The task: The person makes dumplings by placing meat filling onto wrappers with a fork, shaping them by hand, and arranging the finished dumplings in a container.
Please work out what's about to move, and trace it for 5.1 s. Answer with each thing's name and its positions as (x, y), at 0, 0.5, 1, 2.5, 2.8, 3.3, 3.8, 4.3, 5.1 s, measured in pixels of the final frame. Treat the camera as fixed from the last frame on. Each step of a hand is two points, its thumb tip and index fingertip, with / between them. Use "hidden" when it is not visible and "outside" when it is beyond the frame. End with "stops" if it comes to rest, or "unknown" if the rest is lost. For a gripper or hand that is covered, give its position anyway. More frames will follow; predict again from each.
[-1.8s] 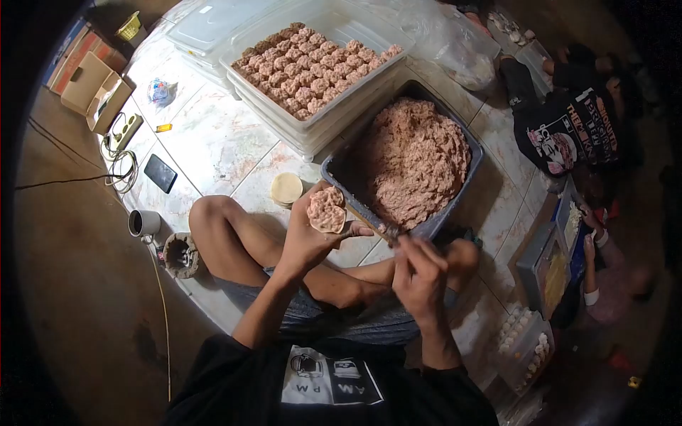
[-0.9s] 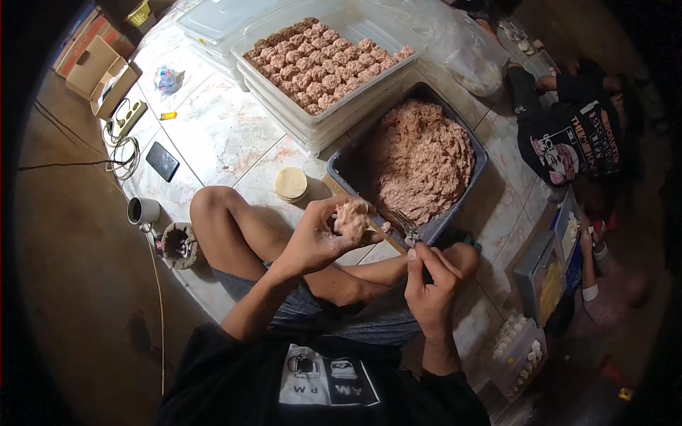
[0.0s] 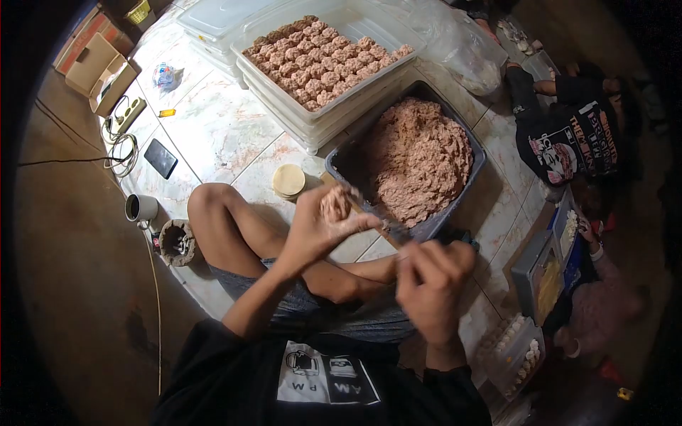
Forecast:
metal fork with blue handle: (396, 233) (382, 246) (379, 237) (377, 240) (395, 241) (410, 229) (391, 231) (386, 242) (433, 221)
open-topped meat dumpling: (336, 206) (358, 228) (354, 219) (353, 220) (360, 215) (331, 188) (356, 213) (360, 226) (326, 202)
left hand: (378, 230)/(355, 219) (359, 239)/(361, 220) (346, 222)/(344, 212) (369, 232)/(363, 216) (364, 215)/(359, 208) (361, 194)/(344, 195) (360, 229)/(353, 209) (370, 239)/(367, 218) (350, 211)/(337, 200)
right hand: (409, 251)/(409, 251) (388, 253)/(394, 257) (384, 243)/(390, 247) (386, 249)/(387, 240) (407, 248)/(407, 237) (413, 247)/(415, 240) (404, 243)/(406, 233) (403, 250)/(405, 243) (438, 227)/(439, 228)

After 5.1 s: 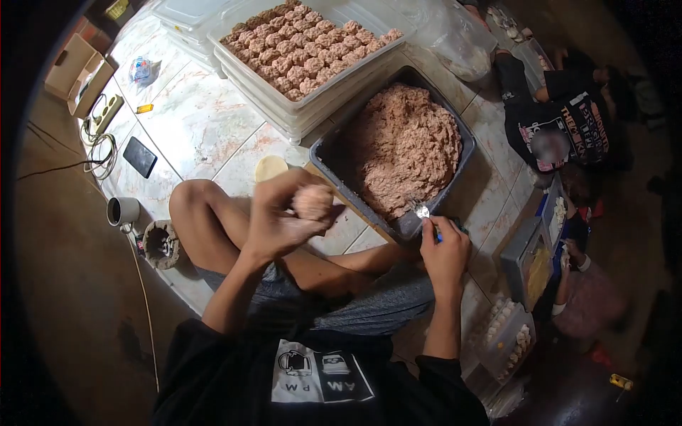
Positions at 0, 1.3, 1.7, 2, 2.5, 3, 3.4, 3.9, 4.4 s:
metal fork with blue handle: (424, 214) (402, 231) (375, 233) (406, 229) (382, 241) (483, 216) (402, 211) (395, 204) hidden
open-topped meat dumpling: (312, 201) (326, 193) (334, 211) (330, 203) (341, 210) (274, 200) (297, 190) hidden hidden
left hand: (339, 210)/(325, 199) (360, 202)/(333, 211) (341, 225)/(340, 214) (357, 219)/(342, 207) (350, 226)/(345, 210) (314, 195)/(295, 191) (318, 197)/(307, 189) (308, 203)/(314, 191) (317, 223)/(318, 189)
right hand: (430, 220)/(431, 221) (418, 240)/(419, 230) (384, 243)/(387, 237) (414, 239)/(417, 234) (389, 252)/(393, 249) (487, 229)/(489, 216) (413, 215)/(413, 215) (406, 206)/(406, 203) (402, 215)/(404, 210)

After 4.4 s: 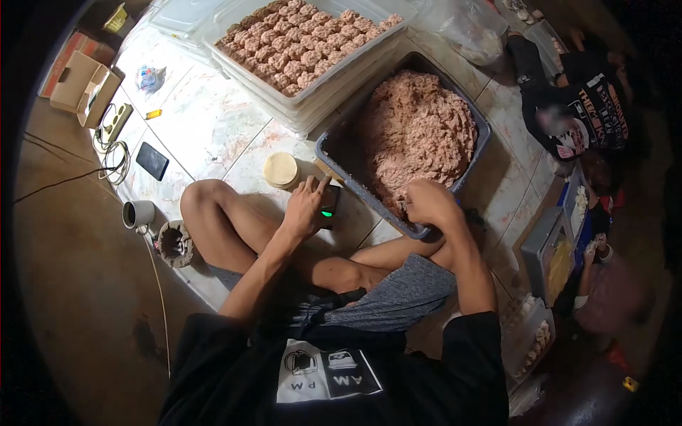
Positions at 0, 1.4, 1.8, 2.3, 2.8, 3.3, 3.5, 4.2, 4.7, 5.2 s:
metal fork with blue handle: hidden (366, 216) (370, 222) (365, 223) (444, 195) (381, 216) (426, 200) (374, 223) (413, 193) (397, 182)
open-topped meat dumpling: hidden (327, 200) (328, 199) (330, 196) (337, 193) (347, 198) (342, 196) (343, 207) (351, 218) (368, 213)
left hand: (328, 218)/(327, 183) (290, 175)/(336, 180) (292, 173)/(338, 177) (300, 170)/(346, 176) (343, 184)/(357, 174) (332, 172)/(368, 174) (324, 172)/(359, 171) (308, 170)/(359, 185) (329, 170)/(368, 183) (385, 229)/(385, 206)
right hand: (415, 208)/(417, 203) (376, 227)/(374, 220) (374, 233)/(375, 228) (376, 231)/(378, 231) (445, 210)/(446, 205) (393, 223)/(395, 219) (431, 212)/(433, 209) (382, 227)/(385, 226) (410, 200)/(417, 193) (403, 194)/(402, 191)

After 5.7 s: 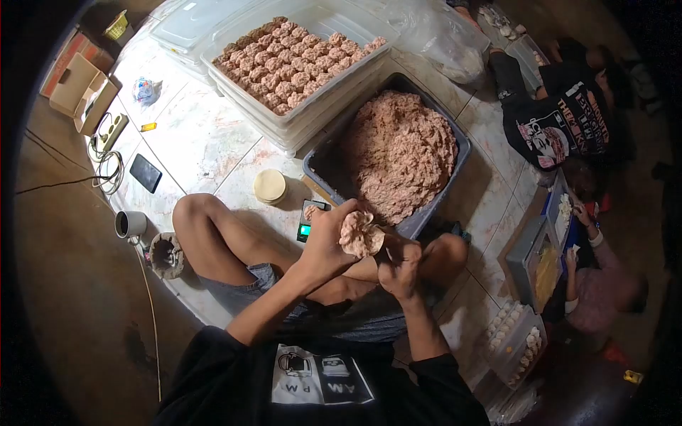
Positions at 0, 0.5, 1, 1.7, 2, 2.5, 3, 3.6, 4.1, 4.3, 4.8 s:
metal fork with blue handle: (383, 210) (388, 228) (386, 236) (398, 237) (403, 237) (376, 247) (402, 215) (371, 248) (377, 245) (414, 223) (386, 233)
open-topped meat dumpling: (360, 234) (329, 215) (338, 216) (350, 221) (333, 210) (355, 226) (335, 204) (351, 227) (358, 221) (345, 218) (339, 214)
left hand: (372, 245)/(366, 212) (363, 227)/(348, 216) (370, 241)/(350, 194) (378, 240)/(363, 219) (369, 232)/(348, 202) (370, 225)/(355, 216) (350, 223)/(337, 205) (371, 235)/(359, 228) (355, 222)/(349, 217) (354, 221)/(343, 215) (352, 222)/(339, 213)
right hand: (379, 247)/(370, 238) (400, 242)/(398, 229) (394, 253)/(395, 245) (375, 256)/(376, 254) (405, 249)/(402, 247) (383, 249)/(388, 247) (411, 214)/(413, 212) (377, 255)/(384, 253) (380, 250)/(389, 251) (418, 231)/(427, 233) (395, 239)/(400, 238)

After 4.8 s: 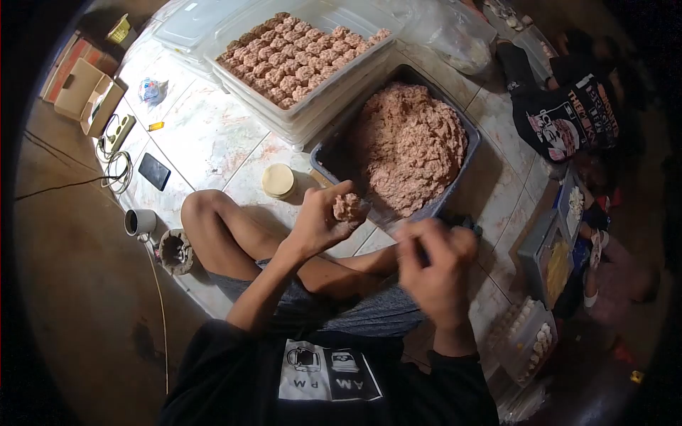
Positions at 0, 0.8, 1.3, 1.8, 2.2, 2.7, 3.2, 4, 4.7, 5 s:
metal fork with blue handle: (392, 226) (424, 183) (379, 229) (399, 227) (423, 200) (406, 198) (406, 198) (406, 198) (388, 215) (383, 240)
open-topped meat dumpling: (317, 207) (317, 207) (317, 207) (317, 207) (317, 207) (322, 221) (327, 235) (324, 219) (319, 221) (335, 218)
open-topped meat dumpling: (346, 208) (350, 204) (354, 219) (342, 198) (298, 187) (255, 202) (313, 185) hidden hidden hidden
left hand: (360, 215)/(346, 207) (368, 227)/(357, 204) (364, 245)/(362, 222) (371, 220)/(350, 200) (328, 186)/(311, 189) (288, 196)/(270, 199) (323, 199)/(318, 181) (347, 229)/(340, 206) (333, 228)/(325, 201) (353, 233)/(347, 203)
right hand: (402, 232)/(407, 231) (431, 189)/(435, 189) (396, 239)/(398, 235) (419, 229)/(425, 230) (422, 207)/(426, 207) (310, 220)/(308, 203) (332, 246)/(330, 229) (346, 200)/(355, 199) (398, 218)/(399, 218) (393, 247)/(397, 246)

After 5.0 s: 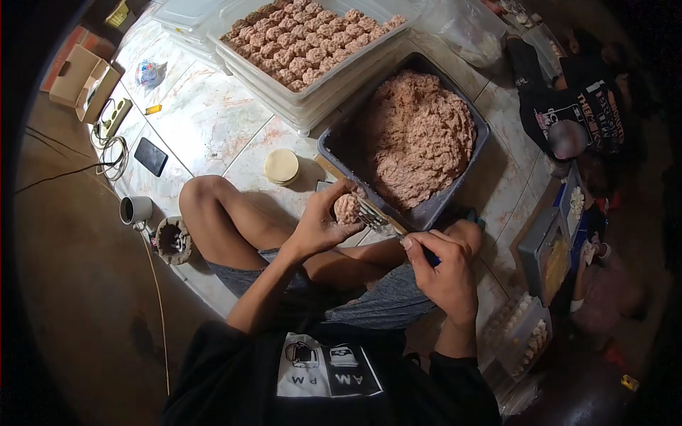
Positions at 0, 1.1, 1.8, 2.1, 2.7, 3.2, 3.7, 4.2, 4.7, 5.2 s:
metal fork with blue handle: (394, 233) (394, 225) (442, 217) (397, 240) (427, 223) (444, 213) (437, 199) stops
open-topped meat dumpling: (346, 209) (351, 207) (344, 211) (364, 219) (311, 212) (249, 204) (206, 217) (249, 199) (285, 193) (312, 188)
open-topped meat dumpling: hidden hidden hidden hidden hidden (323, 197) (323, 197) (300, 194) hidden hidden
left hand: (362, 224)/(358, 193) (355, 215)/(342, 207) (365, 221)/(353, 216) (362, 229)/(362, 213) (374, 189)/(362, 170) (303, 184)/(277, 178) (249, 187)/(235, 205) (290, 187)/(273, 189) (329, 205)/(337, 186) (324, 192)/(321, 173)
right hand: (408, 241)/(410, 241) (408, 234)/(409, 233) (450, 232)/(451, 230) (414, 253)/(421, 249) (399, 254)/(402, 252) (461, 222)/(461, 219) (350, 229)/(348, 202) (308, 200)/(303, 190) outside/(370, 11) (317, 58)/(313, 35)

